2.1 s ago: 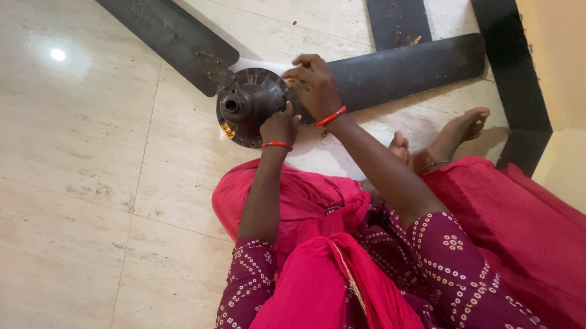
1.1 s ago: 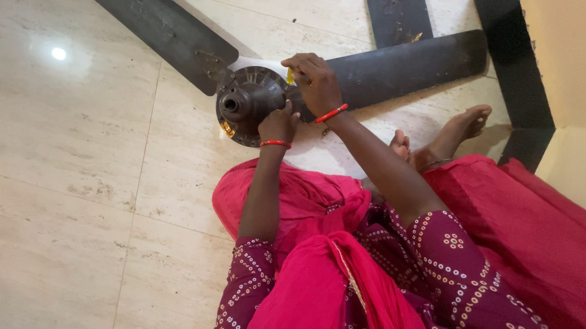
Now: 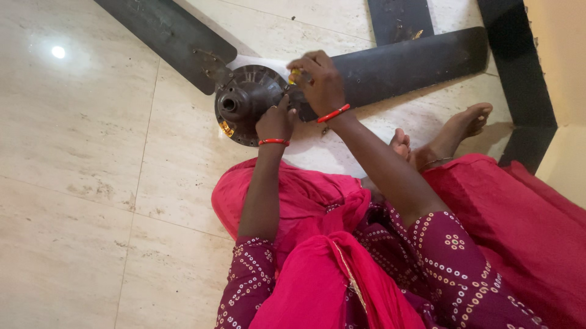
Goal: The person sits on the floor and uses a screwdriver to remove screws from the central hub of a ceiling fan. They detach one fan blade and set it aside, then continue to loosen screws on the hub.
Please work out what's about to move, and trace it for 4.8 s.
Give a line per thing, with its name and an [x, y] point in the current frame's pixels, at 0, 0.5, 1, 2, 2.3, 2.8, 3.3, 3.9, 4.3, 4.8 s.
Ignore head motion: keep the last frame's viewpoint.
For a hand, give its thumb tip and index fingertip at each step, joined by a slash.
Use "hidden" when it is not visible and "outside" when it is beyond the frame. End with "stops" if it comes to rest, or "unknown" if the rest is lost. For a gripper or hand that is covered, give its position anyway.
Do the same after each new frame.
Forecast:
yellow-handled screwdriver: [293, 79] [290, 79] [292, 82] [291, 91] [333, 108] [342, 116] [351, 124] [348, 140] [357, 131] hidden
black fan blade with gold ornament: [400, 69] [400, 69] [400, 69] [400, 69] [400, 69] [400, 69] [400, 69] [390, 72] [385, 45] outside
left hand: [294, 112]/[286, 96] [294, 114]/[285, 96] [295, 114]/[286, 96] [285, 111]/[287, 98] [289, 111]/[288, 97] [294, 117]/[289, 96] [294, 116]/[287, 92] [292, 118]/[282, 94] [304, 133]/[299, 106] [305, 109]/[301, 90]
right hand: [295, 78]/[292, 69] [295, 78]/[287, 71] [294, 76]/[289, 66] [286, 89]/[292, 88] [293, 90]/[290, 86] [311, 86]/[308, 79] [341, 121]/[339, 116] [351, 97]/[353, 105] [352, 86]/[355, 89] [394, 12]/outside

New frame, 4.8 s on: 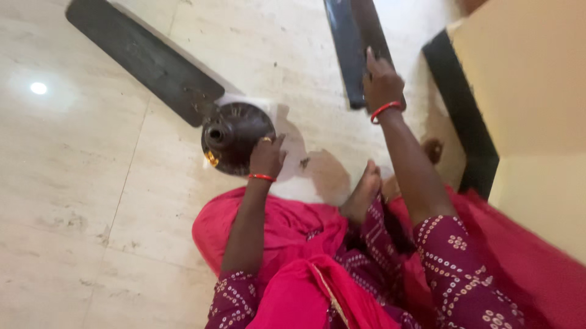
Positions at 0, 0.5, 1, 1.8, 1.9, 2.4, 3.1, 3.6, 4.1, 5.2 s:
yellow-handled screwdriver: hidden hidden hidden [289, 125] [292, 128] [308, 159] [305, 196] hidden hidden [350, 154]
black fan blade with gold ornament: [368, 41] [349, 22] [360, 54] stops
ceiling fan motor hub: [238, 138] [238, 138] [231, 136] [238, 145] [239, 144] [241, 144] [237, 146] [237, 152] [214, 153] [226, 156]
left hand: [286, 152]/[283, 135] [283, 141]/[282, 127] [282, 145]/[277, 125] [182, 153]/[185, 145] [180, 153]/[181, 145] [184, 150]/[181, 146] [185, 149]/[187, 143] [206, 149]/[202, 144] [249, 172]/[249, 168] [259, 180]/[252, 178]
right hand: [365, 75]/[367, 46] [355, 64]/[351, 50] [325, 86]/[325, 76] [252, 125]/[244, 113] [255, 125]/[246, 113] [274, 149]/[267, 129] [273, 183]/[258, 159] [280, 188]/[259, 172] [375, 129]/[373, 123] [340, 115]/[342, 121]

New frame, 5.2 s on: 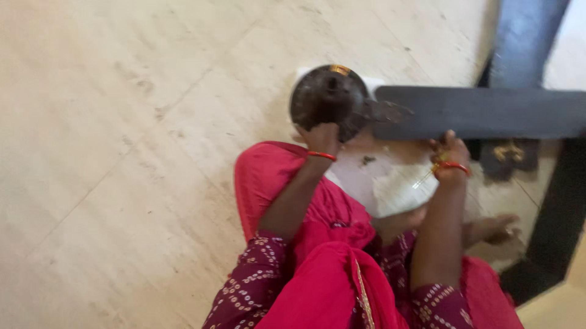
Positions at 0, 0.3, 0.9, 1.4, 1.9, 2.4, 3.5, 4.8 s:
yellow-handled screwdriver: [434, 170] [429, 171] [414, 185] [393, 179] [396, 148] [389, 125] [381, 119] hidden
ceiling fan motor hub: [331, 103] [330, 97] [340, 92] [340, 96] stops
left hand: [339, 143]/[334, 136] [331, 137]/[327, 134] [336, 137]/[328, 129] [344, 138]/[334, 125] [342, 137]/[336, 124] [343, 137]/[335, 126] [353, 123]/[371, 113] [364, 117]/[371, 99]
right hand: [453, 129]/[450, 135] [445, 130]/[445, 138] [435, 147]/[435, 154] [426, 157]/[419, 164] [417, 134]/[419, 136] [387, 124]/[399, 120] [387, 112]/[397, 115] [360, 109]/[370, 103]

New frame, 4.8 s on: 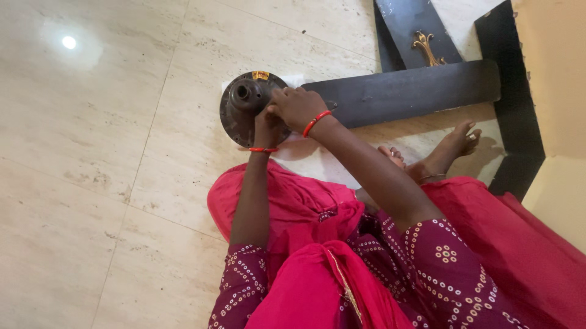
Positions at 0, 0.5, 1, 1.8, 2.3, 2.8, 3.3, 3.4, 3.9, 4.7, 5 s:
yellow-handled screwdriver: hidden hidden [290, 104] [291, 101] [296, 96] [299, 96] [301, 96] [300, 96] [300, 103] stops
left hand: [287, 112]/[283, 95] [291, 105]/[288, 92] [287, 106]/[286, 90] [297, 102]/[293, 94] [296, 99]/[290, 94] [298, 102]/[296, 88] [299, 103]/[297, 91] [299, 104]/[295, 91] [285, 97]/[282, 94] [257, 94]/[253, 92] [259, 93]/[254, 91]
right hand: [273, 109]/[279, 99] [286, 95]/[291, 93] [292, 100]/[281, 93] [293, 99]/[291, 92] [290, 100]/[300, 91] [295, 98]/[303, 92] [295, 99]/[303, 92] [298, 100]/[300, 91] [302, 101]/[292, 91] stops

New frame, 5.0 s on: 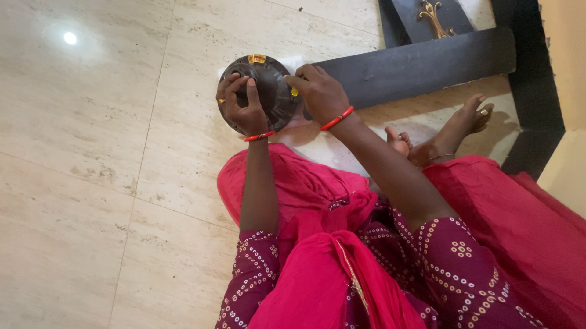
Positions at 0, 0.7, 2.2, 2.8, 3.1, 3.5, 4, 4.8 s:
left hand: [252, 81]/[246, 79] [253, 81]/[249, 80] [293, 91]/[289, 79] [294, 91]/[288, 78] [290, 89]/[288, 77] [292, 91]/[288, 81] [293, 89]/[285, 81] [282, 92]/[284, 81]

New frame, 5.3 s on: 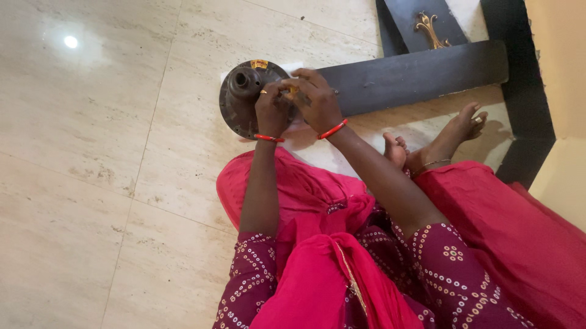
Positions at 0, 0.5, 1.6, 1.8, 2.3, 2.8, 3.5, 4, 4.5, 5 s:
yellow-handled screwdriver: [293, 92] [297, 102] hidden hidden [443, 177] [438, 178] [435, 178] [437, 176] [376, 139] [305, 97]
left hand: [285, 96]/[286, 86] [296, 101]/[298, 95] [306, 123]/[310, 117] [305, 124]/[307, 118] [309, 127]/[309, 118] [313, 124]/[308, 120] [309, 123]/[310, 124] [309, 122]/[310, 121] [306, 123]/[307, 124] [222, 90]/[218, 85]
right hand: [295, 95]/[288, 84] [299, 96]/[289, 90] [392, 187]/[382, 178] [392, 192]/[383, 183] [392, 194]/[383, 188] [386, 194]/[379, 187] [385, 194]/[381, 188] [385, 194]/[380, 188] [384, 183]/[376, 175] [312, 97]/[320, 86]

